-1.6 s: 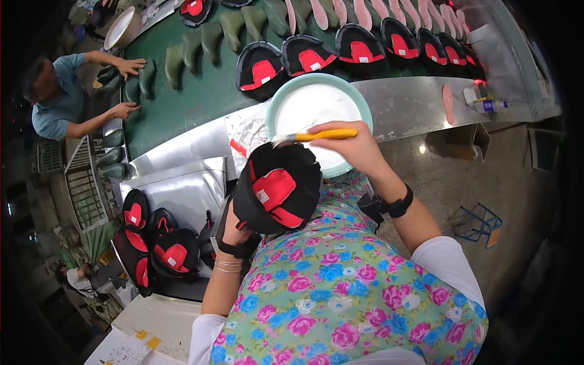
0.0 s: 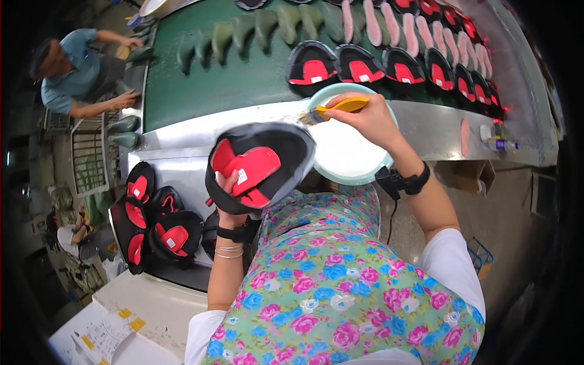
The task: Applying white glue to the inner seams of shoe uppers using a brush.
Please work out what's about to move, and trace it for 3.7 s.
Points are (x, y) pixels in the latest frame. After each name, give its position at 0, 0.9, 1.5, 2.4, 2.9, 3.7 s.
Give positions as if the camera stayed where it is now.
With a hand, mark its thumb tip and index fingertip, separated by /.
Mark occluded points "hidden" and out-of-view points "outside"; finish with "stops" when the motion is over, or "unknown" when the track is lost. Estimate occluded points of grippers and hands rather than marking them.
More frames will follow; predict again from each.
yellow-handled glue brush: (334, 109) (328, 127) (271, 89) (219, 168) (207, 164) (206, 147)
black shoe upper with red lining: (260, 167) (266, 173) (249, 81) (232, 85) stops
black shoe upper with red lining: (210, 239) (210, 239) (210, 239) (200, 239) (167, 223) (171, 177)
left hand: (242, 181)/(238, 167) (246, 178)/(245, 162) (198, 185)/(184, 173) (215, 212)/(222, 216) (203, 225)/(199, 222) (199, 191)/(197, 181)
right hand: (332, 114)/(332, 107) (313, 115)/(317, 121) (269, 98)/(267, 93) (216, 172)/(217, 168) (204, 169)/(205, 165) (204, 158)/(207, 151)

